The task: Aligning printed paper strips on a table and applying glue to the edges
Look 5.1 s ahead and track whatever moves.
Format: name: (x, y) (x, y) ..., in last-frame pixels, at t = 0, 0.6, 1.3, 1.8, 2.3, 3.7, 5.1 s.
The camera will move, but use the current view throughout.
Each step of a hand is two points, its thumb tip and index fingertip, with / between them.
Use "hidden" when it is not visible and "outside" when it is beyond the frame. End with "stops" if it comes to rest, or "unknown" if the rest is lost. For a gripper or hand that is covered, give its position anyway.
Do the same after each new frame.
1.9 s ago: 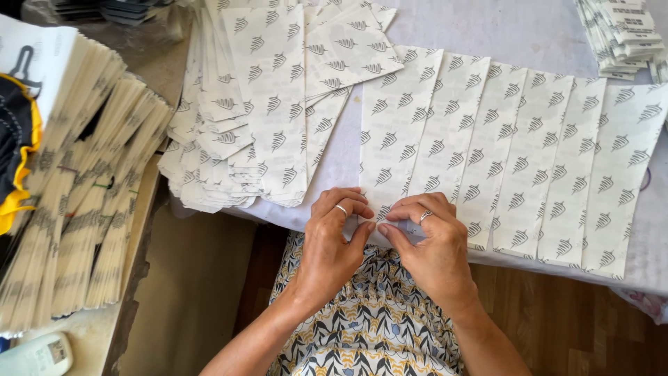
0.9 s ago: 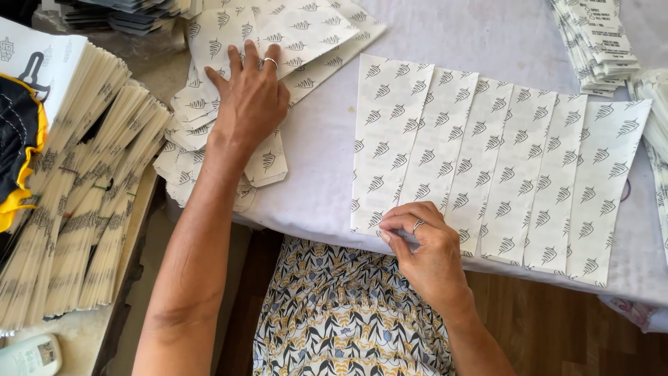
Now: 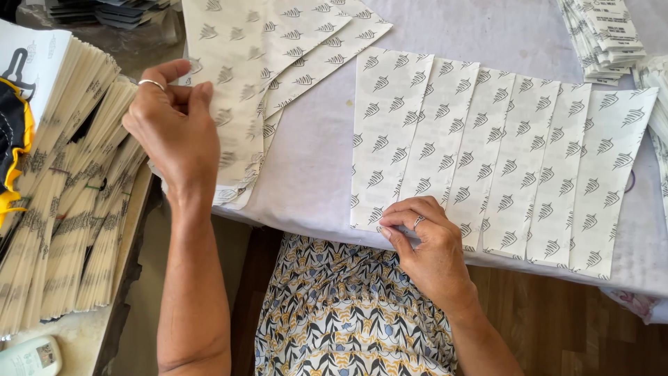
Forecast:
white glue bottle with red label and nozzle: hidden hidden hidden hidden outside outside (656, 279)
tapered white printed paper strip: (230, 84) (337, 118) (333, 120) (332, 116) (323, 113) stops
left hand: (210, 87)/(193, 68) (313, 138)/(309, 135) (312, 215)/(310, 213) (311, 204)/(312, 200) (361, 189)/(365, 191) (556, 267)/(575, 242) (568, 248)/(579, 243)
right hand: (382, 224)/(380, 225) (385, 222)/(380, 219) (324, 216)/(325, 217) (332, 209)/(332, 211) outside (665, 291)/outside (637, 283)/(663, 281)

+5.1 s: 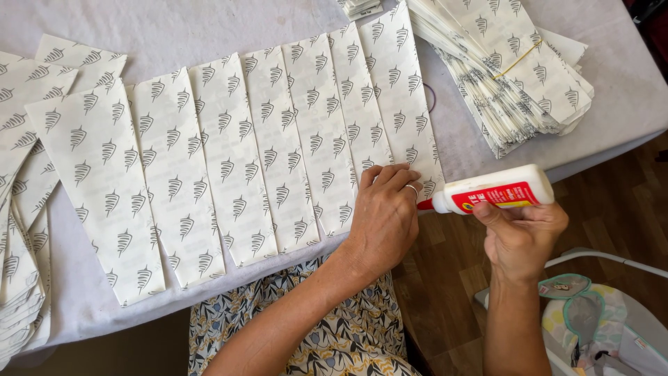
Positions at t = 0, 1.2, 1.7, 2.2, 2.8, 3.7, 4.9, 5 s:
white glue bottle with red label and nozzle: (491, 193) (489, 191) (454, 198) (448, 198) (480, 197) (446, 202) (351, 222) (349, 225)
left hand: (409, 202)/(418, 191) (385, 215)/(383, 208) (393, 232)/(384, 204) (364, 217)/(384, 204) (345, 219)/(346, 225) (347, 231)/(342, 221) (300, 268)/(292, 241) (300, 268)/(292, 241)
right hand: (479, 203)/(500, 189) (481, 203)/(501, 182) (440, 212)/(461, 198) (439, 211)/(454, 197) (471, 212)/(491, 193) (433, 220)/(456, 188) (346, 243)/(359, 210) (339, 246)/(353, 214)

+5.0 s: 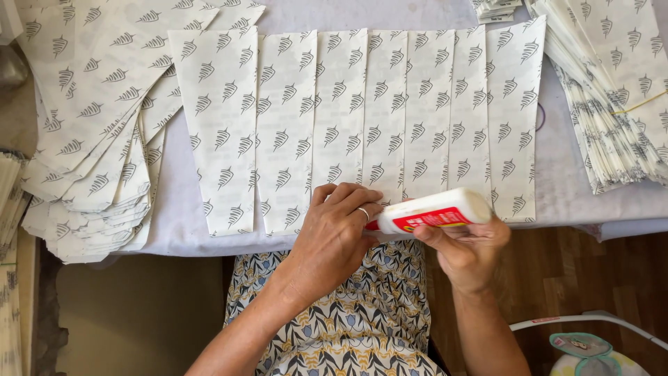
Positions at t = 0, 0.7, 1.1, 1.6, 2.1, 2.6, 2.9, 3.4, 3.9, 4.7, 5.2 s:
white glue bottle with red label and nozzle: (433, 213) (433, 215) (472, 215) (368, 208) (403, 210) (421, 211) (371, 209) (324, 211) (319, 213) (276, 211) (281, 210)
left hand: (376, 241)/(378, 214) (366, 211)/(377, 214) (322, 209)/(340, 206) (325, 242)/(325, 218) (330, 220)/(329, 212) (290, 225)/(322, 210) (279, 229)/(282, 222) (279, 244)/(277, 221) (270, 219)/(281, 222) (213, 251)/(211, 226) (215, 239)/(209, 224)
right hand: (412, 232)/(436, 204) (419, 233)/(447, 207) (465, 226)/(488, 203) (374, 228)/(387, 198) (403, 227)/(426, 199) (425, 222)/(447, 198) (379, 225)/(402, 191) (341, 227)/(351, 196) (331, 231)/(342, 201) (297, 230)/(305, 201) (305, 224)/(313, 191)

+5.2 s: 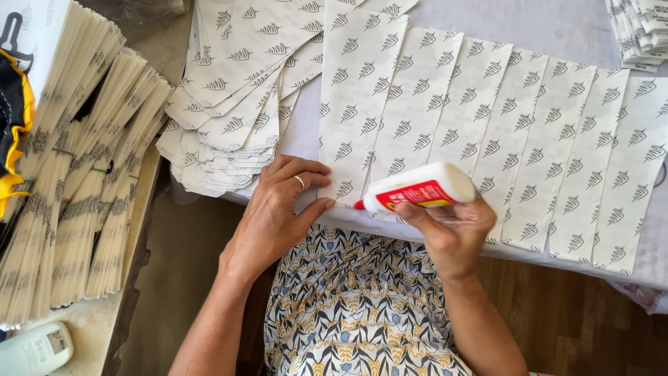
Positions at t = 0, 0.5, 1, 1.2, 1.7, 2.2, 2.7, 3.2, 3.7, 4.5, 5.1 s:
white glue bottle with red label and nozzle: (417, 191) (375, 185) (639, 225) outside outside outside stops
left hand: (330, 202)/(330, 187) (317, 187)/(330, 189) (333, 179)/(346, 171) (424, 182)/(435, 167) (643, 264)/(644, 258) (628, 264)/(639, 256) (639, 269)/(639, 259) (646, 268)/(633, 265) (636, 263)/(625, 263) (624, 261)/(627, 250) (617, 261)/(634, 251)
right hand: (405, 212)/(425, 183) (367, 207)/(384, 179) (641, 238)/(649, 225) outside outside outside (665, 267)/outside outside outside outside outside

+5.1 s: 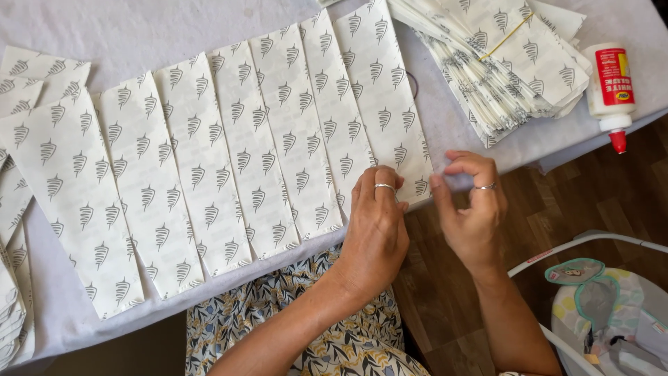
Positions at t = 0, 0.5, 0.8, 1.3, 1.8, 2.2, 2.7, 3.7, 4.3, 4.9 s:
left hand: (402, 206)/(402, 194) (402, 204)/(404, 195) (398, 209)/(406, 197) (359, 224)/(360, 215) (354, 227)/(349, 216) (340, 227)/(350, 224) (354, 219)/(351, 230) (349, 216)/(347, 206) (325, 243)/(327, 236) (289, 239)/(288, 222)
right hand: (432, 175)/(448, 174) (438, 170)/(447, 172) (419, 179)/(443, 173) (396, 210)/(397, 193) (384, 210)/(380, 203) (384, 211)/(382, 208) (382, 208)/(387, 211) (382, 199)/(382, 198) (359, 212)/(357, 199) (325, 228)/(316, 218)

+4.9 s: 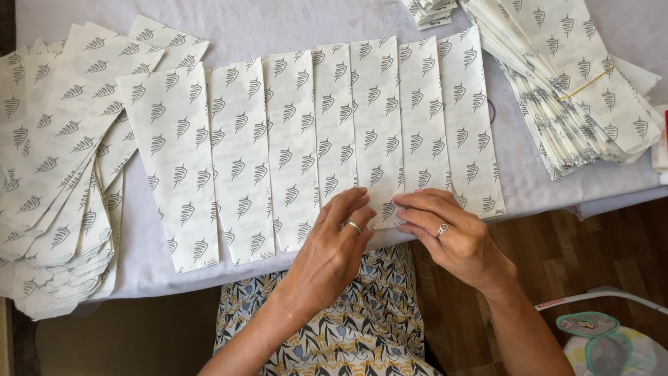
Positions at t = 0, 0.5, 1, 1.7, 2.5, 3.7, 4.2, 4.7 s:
left hand: (370, 228)/(373, 213) (377, 222)/(371, 222) (366, 235)/(373, 234) (367, 231)/(371, 220) (368, 228)/(374, 214) (343, 244)/(347, 232) (324, 239)/(326, 223) (318, 239)/(317, 236)
right hand: (403, 225)/(399, 213) (401, 223)/(400, 218) (410, 231)/(405, 227) (394, 221)/(402, 216) (409, 214)/(403, 215) (391, 228)/(389, 215) (359, 232)/(350, 221) (356, 235)/(354, 221)

